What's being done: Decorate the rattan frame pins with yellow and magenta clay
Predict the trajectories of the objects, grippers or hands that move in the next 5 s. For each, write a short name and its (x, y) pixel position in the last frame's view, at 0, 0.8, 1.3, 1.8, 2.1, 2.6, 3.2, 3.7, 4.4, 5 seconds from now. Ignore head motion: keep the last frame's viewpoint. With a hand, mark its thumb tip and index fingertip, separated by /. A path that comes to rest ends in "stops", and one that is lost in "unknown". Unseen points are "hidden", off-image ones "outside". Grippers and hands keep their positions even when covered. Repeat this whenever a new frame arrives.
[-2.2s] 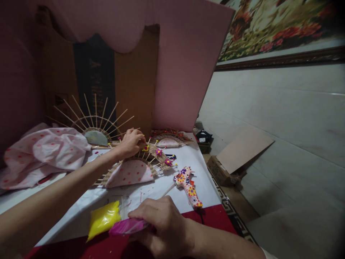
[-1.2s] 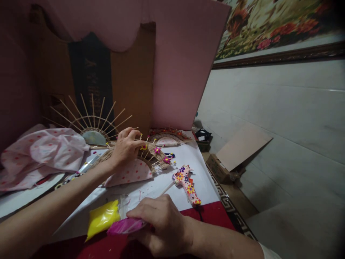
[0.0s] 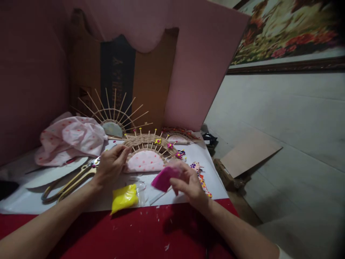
bag of yellow clay: (127, 197) (127, 197) (129, 198) (141, 177) (148, 180) (149, 185) (148, 191) (150, 196) (148, 201) (149, 199)
bag of magenta clay: (166, 178) (158, 218) (164, 218) stops
left hand: (131, 149)/(130, 155) (140, 163)/(136, 168) (129, 206)/(140, 186) (150, 178)/(149, 172) (155, 183)/(155, 180) (158, 186)/(158, 183) (160, 190)/(159, 188) (161, 197)/(162, 196) (162, 203)/(164, 203) (161, 184)/(156, 197)
right hand: (171, 181)/(171, 172) (160, 199)/(157, 191) (159, 198)/(157, 188) (165, 180)/(162, 178) (166, 185)/(160, 177) (165, 186)/(158, 179) (166, 185)/(159, 187) (162, 188)/(158, 186) (157, 194)/(158, 193) (160, 194)/(159, 192)

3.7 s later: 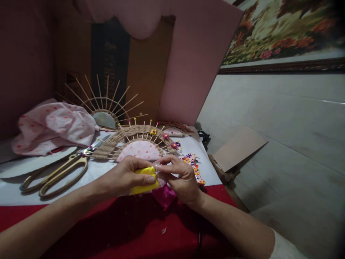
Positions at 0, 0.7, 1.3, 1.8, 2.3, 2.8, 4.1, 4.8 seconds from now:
left hand: (158, 181)/(159, 181) (159, 186)/(160, 188) (157, 168)/(152, 183) (158, 164)/(148, 180) (159, 167)/(151, 181) (157, 164)/(150, 177) (156, 158)/(153, 182) (157, 160)/(151, 177)
right hand: (158, 173)/(154, 170) (153, 179)/(154, 178) (156, 179)/(155, 177) (161, 169)/(162, 172) (156, 177)/(156, 178) (155, 177)/(154, 175) (155, 177)/(156, 179) (154, 176)/(156, 177)

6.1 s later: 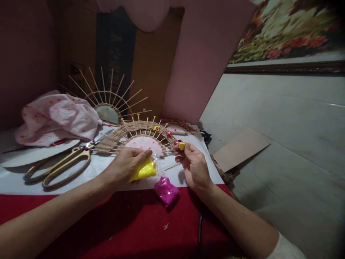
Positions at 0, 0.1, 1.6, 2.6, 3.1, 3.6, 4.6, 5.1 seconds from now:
bag of yellow clay: (146, 169) (146, 169) (149, 163) (154, 174) (156, 176) (153, 178) stops
small piece of yellow clay: (182, 146) (179, 149) (181, 164) (176, 165) stops
left hand: (155, 151)/(148, 167) (155, 150)/(149, 166) (158, 154)/(155, 154) (158, 159)/(156, 164) (158, 161)/(158, 166) (160, 163)/(158, 169) stops
right hand: (184, 143)/(179, 147) (184, 144)/(178, 151) (168, 161)/(167, 155) (165, 162)/(167, 165) (166, 163)/(168, 166) (163, 164)/(165, 165) (162, 166)/(164, 168) (165, 164)/(165, 168)

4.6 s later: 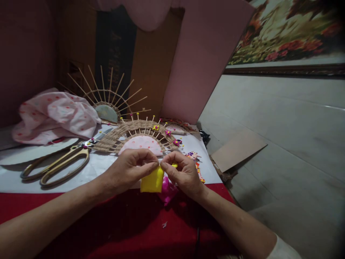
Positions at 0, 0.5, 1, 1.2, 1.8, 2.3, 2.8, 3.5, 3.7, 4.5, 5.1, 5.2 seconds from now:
bag of yellow clay: (152, 178) (153, 177) (128, 191) stops
small piece of yellow clay: (174, 166) (176, 165) (169, 153) (168, 160) (159, 164) (151, 157) (150, 157) (149, 155) (150, 159) (148, 158) (146, 157) (146, 153)
left hand: (158, 165)/(157, 169) (158, 164)/(157, 168) (150, 171)/(143, 178) (154, 162)/(150, 165) (163, 166)/(159, 172) (159, 161)/(151, 156) (156, 157)/(157, 155) (154, 149)/(151, 162) (157, 160)/(156, 156) (156, 158)/(158, 156) (158, 160)/(152, 156) (156, 153)/(150, 160)
right hand: (162, 165)/(163, 167) (164, 163)/(165, 167) (168, 155)/(164, 150) (162, 162)/(165, 159) (160, 172)/(159, 164) (162, 170)/(159, 166) (161, 171)/(156, 170) (162, 171)/(157, 170) (162, 171)/(157, 170) (161, 172)/(164, 176) (160, 174)/(166, 175) (160, 174)/(168, 177)

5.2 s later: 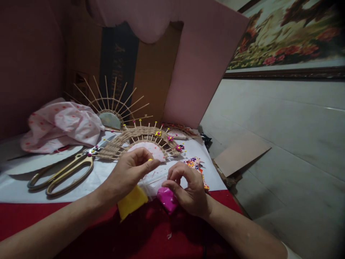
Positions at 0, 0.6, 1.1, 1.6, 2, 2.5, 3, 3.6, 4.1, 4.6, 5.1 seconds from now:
small piece of yellow clay: (150, 160) (155, 167) (155, 166) (154, 164) (158, 167) (162, 174) (165, 176) stops
left hand: (160, 161)/(154, 168) (160, 160)/(159, 172) (160, 162)/(161, 169) (159, 158)/(160, 169) (163, 171)/(161, 169) (167, 177)/(166, 166) (167, 172)/(162, 179) (168, 174)/(163, 181) stops
right hand: (165, 182)/(172, 185) (166, 180)/(168, 184) (166, 180)/(168, 184) (166, 181)/(168, 184) (170, 177)/(167, 176) (166, 180)/(162, 173) (168, 178)/(163, 174) (166, 180)/(164, 177) (167, 180)/(163, 176) (169, 177)/(166, 175) (168, 178)/(167, 177)

